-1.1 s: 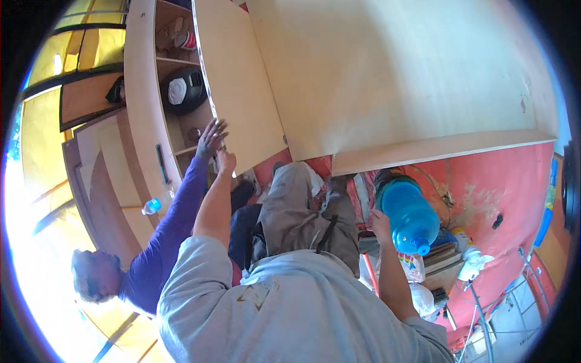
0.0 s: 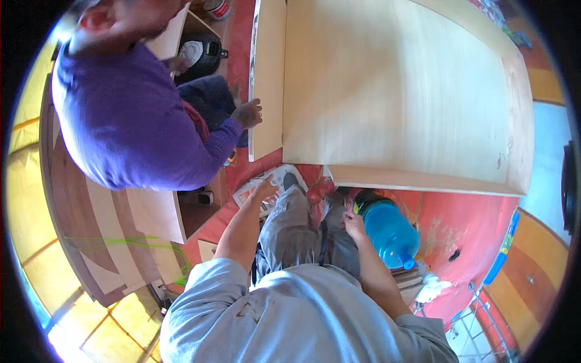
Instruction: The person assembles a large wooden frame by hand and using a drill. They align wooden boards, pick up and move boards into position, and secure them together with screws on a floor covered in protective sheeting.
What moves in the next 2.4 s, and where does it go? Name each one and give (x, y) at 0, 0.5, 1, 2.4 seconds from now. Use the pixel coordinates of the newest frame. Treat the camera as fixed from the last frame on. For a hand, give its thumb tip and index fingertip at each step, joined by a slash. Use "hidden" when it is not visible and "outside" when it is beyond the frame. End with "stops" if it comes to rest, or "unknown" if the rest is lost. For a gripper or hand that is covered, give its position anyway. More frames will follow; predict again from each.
large wooden cabinet frame: (386, 100) (386, 100) (386, 100) (339, 147)
left hand: (278, 185)/(274, 174) (317, 177)/(319, 182) (333, 185)/(329, 191) (290, 164)/(279, 162)
right hand: (345, 214)/(342, 213) (363, 199)/(362, 199) (352, 196)/(351, 199) (370, 193)/(369, 193)

